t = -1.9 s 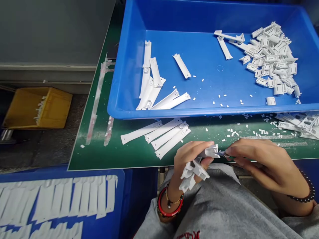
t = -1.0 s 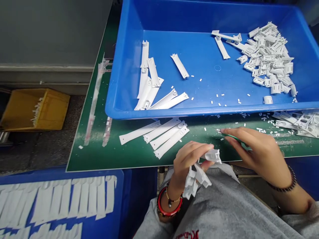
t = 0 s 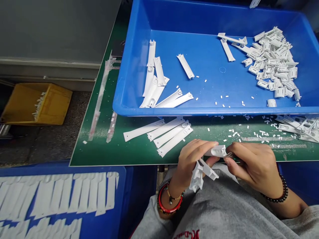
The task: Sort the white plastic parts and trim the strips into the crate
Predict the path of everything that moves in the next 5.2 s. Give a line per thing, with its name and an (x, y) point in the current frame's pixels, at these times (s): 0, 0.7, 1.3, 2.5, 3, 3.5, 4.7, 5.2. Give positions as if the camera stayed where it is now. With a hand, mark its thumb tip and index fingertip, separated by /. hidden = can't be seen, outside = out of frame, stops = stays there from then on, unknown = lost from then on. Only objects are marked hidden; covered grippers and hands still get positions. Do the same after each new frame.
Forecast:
green-handled trimming knife: (231, 155) (270, 151) (235, 142) (236, 136) (228, 131) (234, 157) (229, 160) (229, 152)
bunch of white plastic strips: (203, 170) (193, 193) (198, 156) (186, 153) (197, 157) (199, 166) (202, 162) (179, 205)
white plastic strip: (218, 151) (232, 132) (201, 129) stops
white plastic strip: hidden hidden hidden hidden hidden (218, 160) (218, 153) (196, 140)
left hand: (222, 158)/(220, 147) (214, 180)/(209, 172) (206, 151)/(205, 149) (196, 149)/(204, 138) (208, 153)/(213, 149) (208, 151)/(207, 162) (205, 144)/(207, 156) (193, 172)/(199, 168)
right hand: (224, 157)/(231, 164) (245, 151)/(242, 138) (229, 149)/(221, 136) (231, 142)/(227, 130) (230, 139)/(218, 126) (233, 162)/(218, 145) (215, 159)/(229, 167) unknown

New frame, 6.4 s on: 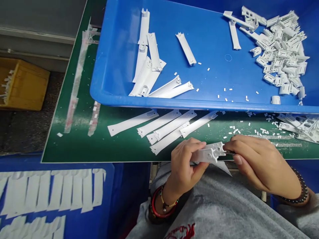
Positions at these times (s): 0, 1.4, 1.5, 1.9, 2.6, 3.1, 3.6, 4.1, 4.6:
green-handled trimming knife: (230, 153) (230, 157) (231, 158) (231, 158) (251, 154) (245, 131) (230, 158) (225, 154) (235, 156)
bunch of white plastic strips: (209, 154) (206, 158) (207, 158) (207, 157) (198, 155) (191, 146) (208, 145) (211, 149) (207, 149)
white plastic strip: hidden hidden hidden hidden (214, 149) (215, 128) (209, 132) stops
left hand: (210, 158)/(207, 148) (209, 163)/(205, 153) (210, 163)/(205, 153) (209, 161)/(205, 152) (203, 156)/(199, 149) (192, 147)/(194, 146) (199, 148)/(208, 147) (202, 148)/(211, 145) (199, 148)/(208, 148)
right hand: (234, 157)/(224, 159) (222, 163)/(232, 170) (221, 163)/(232, 170) (222, 161)/(230, 168) (231, 147)/(221, 143) (231, 129)/(229, 113) (232, 161)/(213, 158) (226, 158)/(214, 159) (236, 155)/(222, 161)

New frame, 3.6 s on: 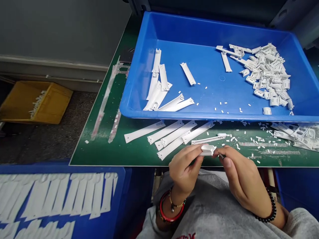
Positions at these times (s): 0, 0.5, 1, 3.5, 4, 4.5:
green-handled trimming knife: (222, 157) (219, 154) (226, 155) (215, 151) (273, 146) (273, 146)
bunch of white plastic strips: (207, 150) (209, 153) (206, 153) (204, 156) (189, 168) (176, 130)
white plastic strip: (208, 139) (208, 139) (208, 139) (208, 139) (208, 139) (189, 118)
left hand: (200, 153)/(207, 151) (202, 153)/(209, 149) (200, 153)/(206, 151) (199, 158)/(203, 151) (187, 171)/(188, 167) (180, 142)/(161, 127)
right hand: (226, 161)/(211, 160) (221, 160)/(212, 161) (229, 156)/(219, 163) (223, 153)/(212, 157) (241, 142)/(238, 128) (207, 131)/(197, 124)

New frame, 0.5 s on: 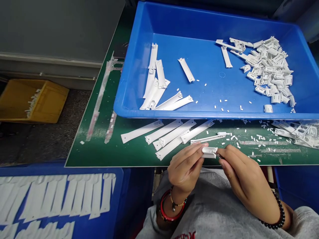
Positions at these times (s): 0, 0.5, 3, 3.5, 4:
green-handled trimming knife: (219, 155) (227, 156) (214, 151) (274, 145) (274, 145)
bunch of white plastic strips: (209, 153) (206, 153) (203, 156) (188, 169) (174, 129)
white plastic strip: (208, 138) (208, 138) (208, 138) (208, 138) (188, 117)
left hand: (201, 153)/(209, 149) (199, 153)/(206, 151) (199, 158)/(202, 151) (186, 172)/(187, 168) (178, 141)/(159, 126)
right hand: (221, 160)/(212, 162) (229, 157)/(219, 163) (223, 153)/(212, 157) (241, 141)/(238, 127) (207, 129)/(196, 123)

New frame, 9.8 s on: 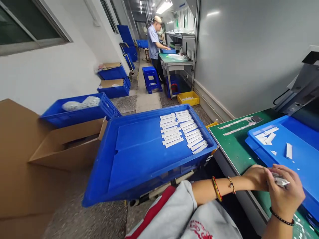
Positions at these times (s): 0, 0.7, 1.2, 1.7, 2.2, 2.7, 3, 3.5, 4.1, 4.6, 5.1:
bunch of white plastic strips: (279, 179) (176, 156) (176, 161) stops
left hand: (272, 186)/(277, 185) (173, 159)/(174, 157) (168, 165)/(172, 160) (169, 160)/(173, 160) (170, 161)/(175, 160) (170, 165)/(174, 160) (169, 165)/(175, 159) (169, 164)/(174, 160) (169, 165)/(174, 160) (169, 164)/(174, 160) (170, 162)/(175, 159)
right hand: (267, 171)/(269, 173) (186, 148)/(181, 144) (178, 113)/(177, 113) (174, 115)/(173, 115) (175, 120)/(175, 119) (175, 115)/(174, 116) (175, 116)/(174, 117) (176, 117)/(175, 118) (176, 116)/(175, 117) (175, 117)/(173, 118) (175, 120)/(174, 120)

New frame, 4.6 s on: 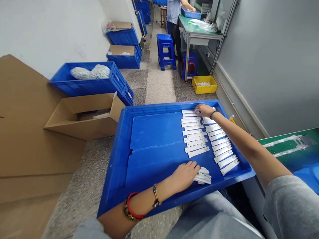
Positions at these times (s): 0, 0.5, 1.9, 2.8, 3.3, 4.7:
bunch of white plastic strips: (201, 175) (202, 174) (201, 173) (199, 172) (200, 173) (197, 167)
left hand: (192, 176)/(197, 172) (192, 174)/(198, 171) (194, 179)/(197, 170) (194, 178)/(197, 169) (195, 177)/(197, 171) (192, 171)/(195, 165)
right hand: (198, 114)/(195, 114) (199, 118)/(197, 118) (204, 131)/(201, 129) (206, 137)/(205, 136) (206, 137)/(205, 135) (208, 169)/(206, 166)

